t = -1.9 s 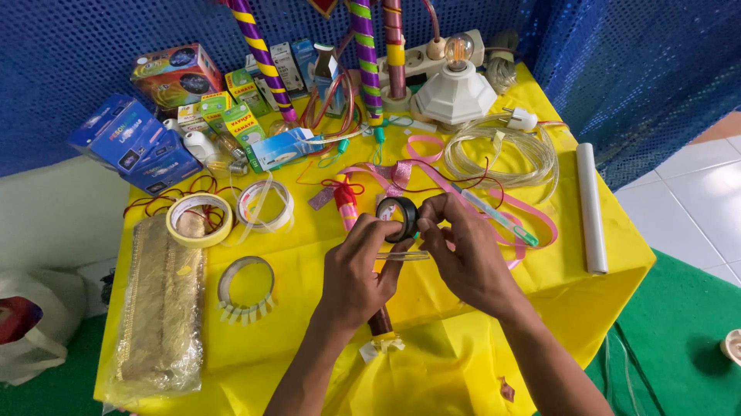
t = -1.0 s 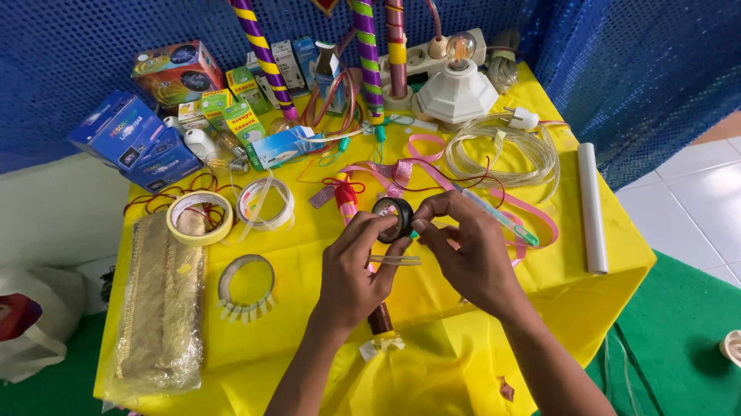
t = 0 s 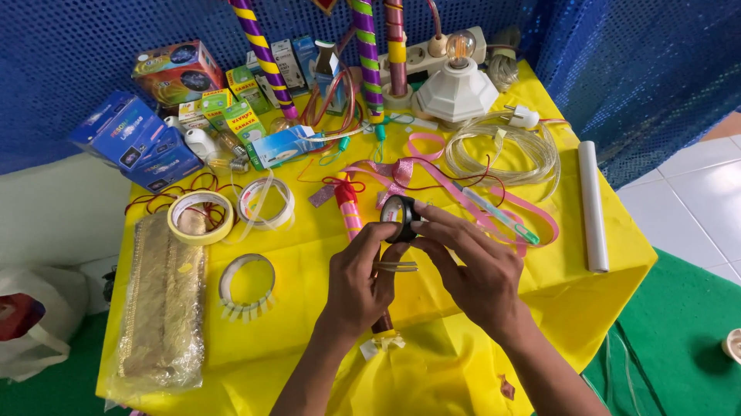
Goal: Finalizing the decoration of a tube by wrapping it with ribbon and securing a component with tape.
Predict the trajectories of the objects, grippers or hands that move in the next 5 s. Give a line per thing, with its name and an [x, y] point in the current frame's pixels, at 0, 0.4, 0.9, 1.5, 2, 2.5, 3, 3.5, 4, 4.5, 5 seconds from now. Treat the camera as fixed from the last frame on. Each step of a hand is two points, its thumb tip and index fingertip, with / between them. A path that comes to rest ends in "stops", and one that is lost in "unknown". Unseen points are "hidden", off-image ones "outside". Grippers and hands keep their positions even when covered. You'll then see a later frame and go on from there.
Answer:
right hand: [417, 239]/[412, 230] [427, 241]/[419, 242] [422, 241]/[414, 243] [420, 237]/[413, 243] [413, 238]/[411, 233] [416, 237]/[409, 238] [412, 233]/[408, 231] [408, 227]/[408, 227] [412, 233]/[407, 222] [415, 223]/[411, 226] [419, 236]/[410, 232]

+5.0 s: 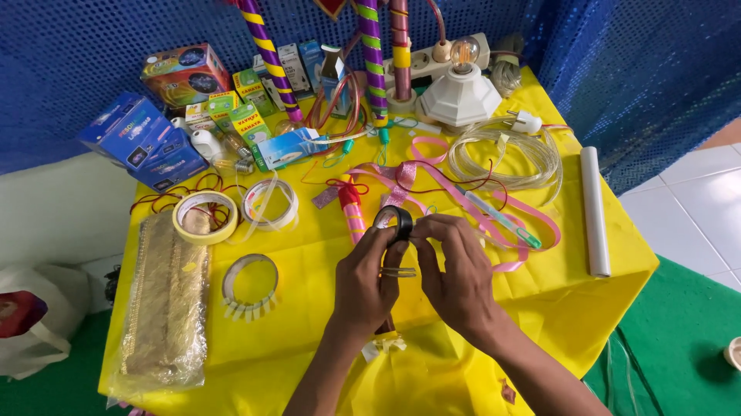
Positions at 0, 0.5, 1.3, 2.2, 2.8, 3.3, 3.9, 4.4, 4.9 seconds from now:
black electrical tape roll: [394, 225] [390, 223] [382, 220] [390, 229] [383, 228] [378, 229] [378, 227] [381, 228] [385, 231]
clear and green utility knife: [504, 220] [504, 220] [504, 220] [524, 203] [533, 202] [474, 196] [455, 199] [448, 200] [456, 192]
pink ribbon: [469, 205] [469, 205] [469, 205] [498, 186] [483, 226] [463, 215] stops
left hand: [399, 244]/[405, 239] [393, 245]/[394, 251] [377, 234]/[399, 229] [382, 243]/[405, 235] [375, 235]/[400, 233] [370, 235]/[398, 232] [372, 234]/[395, 229] [376, 233]/[399, 230] [379, 234]/[401, 233]
right hand: [422, 237]/[413, 233] [414, 252]/[413, 246] [438, 266]/[428, 257] [518, 209]/[528, 195] [548, 207]/[534, 194] [501, 236]/[482, 221] [476, 239]/[456, 231] [460, 239]/[444, 228] [467, 236]/[456, 237]

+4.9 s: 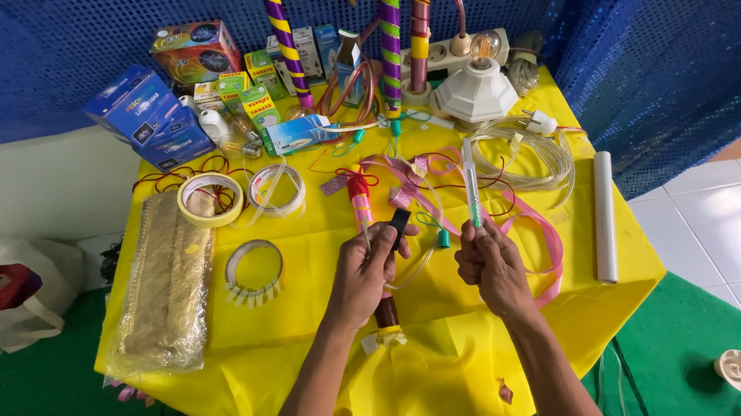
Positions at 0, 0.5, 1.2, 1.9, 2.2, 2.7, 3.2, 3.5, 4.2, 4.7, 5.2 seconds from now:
black electrical tape roll: [398, 224] [397, 223] [403, 225] [408, 225] [409, 226] [410, 229] [395, 217] [399, 217] [412, 220] stops
clear and green utility knife: [472, 190] [480, 241] [453, 247] [443, 241] [461, 231] [458, 241] [452, 267] [464, 279] [455, 225] [440, 224] [454, 217]
clear cable with green socket: [416, 272] [415, 270] [418, 270] [419, 264] [416, 262] [412, 269] [409, 259] [412, 259] [413, 240] [412, 241] [402, 241]
left hand: [393, 227]/[415, 228] [389, 226]/[415, 232] [399, 231]/[424, 234] [406, 235]/[410, 264] [406, 237]/[422, 250] [423, 240]/[425, 255] [407, 238]/[413, 244] [398, 246]/[411, 246] [412, 241]/[425, 231] [417, 242]/[424, 233] [420, 244]/[423, 240]
right hand: [478, 234]/[467, 235] [498, 265]/[484, 233] [486, 260]/[474, 241] [471, 255]/[459, 235] [489, 249]/[472, 235] [432, 243]/[438, 232] [474, 268]/[466, 258] [473, 288]/[464, 281] [439, 228]/[436, 219] [441, 237]/[436, 227] [436, 228]/[433, 223]

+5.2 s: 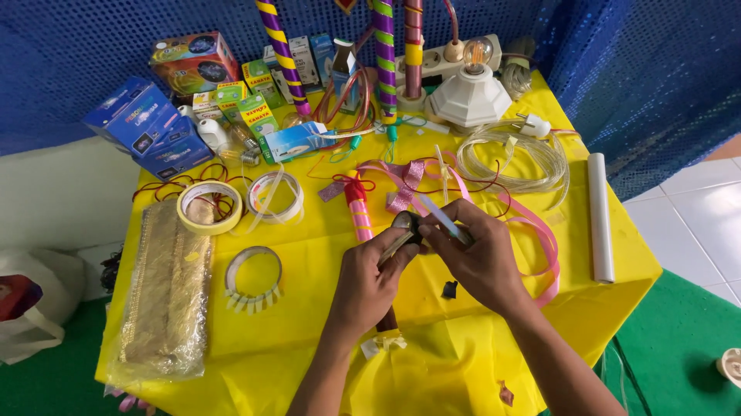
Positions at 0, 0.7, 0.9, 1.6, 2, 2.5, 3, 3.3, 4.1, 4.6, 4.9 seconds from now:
clear and green utility knife: [446, 222] [432, 231] [424, 249] [429, 245] [434, 273] [427, 313] [422, 297] [470, 281] [462, 260] stops
clear cable with green socket: [396, 246] [405, 248] [397, 248] [414, 268] [402, 250] [418, 274] [416, 272] [417, 268] [424, 272] stops
left hand: [413, 249]/[417, 245] [418, 243]/[423, 235] [412, 248]/[417, 236] [407, 258]/[415, 253] [418, 244]/[425, 251] [415, 247]/[420, 248] [411, 249]/[416, 243] [398, 252]/[400, 236] [393, 247]/[411, 230] stops
right hand: [430, 233]/[426, 228] [436, 232]/[429, 231] [435, 242]/[427, 239] [423, 236]/[427, 225] [438, 233]/[439, 239] [433, 255]/[433, 256] [430, 257]/[434, 256] [473, 284]/[473, 265] [469, 271]/[478, 237] [464, 264]/[479, 235] [466, 271]/[479, 241]

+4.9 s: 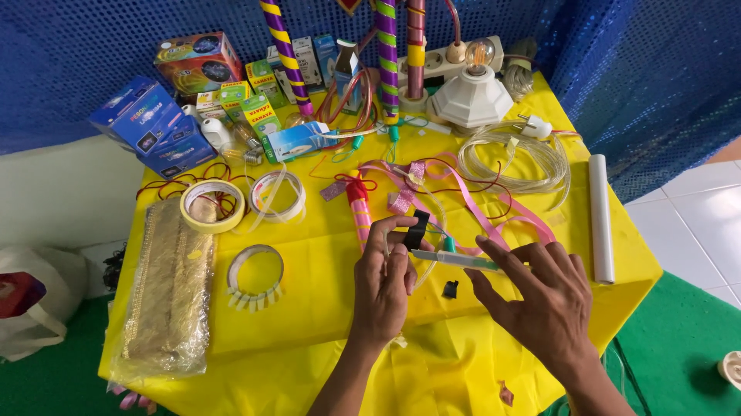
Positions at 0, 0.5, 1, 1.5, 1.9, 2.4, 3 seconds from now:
black electrical tape roll: [417, 229] [419, 229] [424, 233] [419, 231] [421, 234] [416, 235] [388, 212]
clear and green utility knife: [460, 260] [466, 257] [463, 244] [455, 243] [456, 240] [454, 225] [481, 206]
clear cable with green socket: [427, 270] [427, 271] [430, 270] [429, 271] [429, 267] [425, 261] [412, 261]
left hand: [401, 244]/[415, 225] [407, 242]/[419, 230] [408, 247]/[422, 232] [417, 245]/[405, 221] [415, 241]/[415, 240] [412, 241]/[414, 242] [389, 216]/[388, 217]
right hand: [468, 269]/[481, 239] [478, 264]/[489, 236] [470, 251]/[483, 222] [464, 253]/[470, 222] [468, 250]/[469, 230] [473, 235]/[476, 219] [472, 230]/[474, 215]

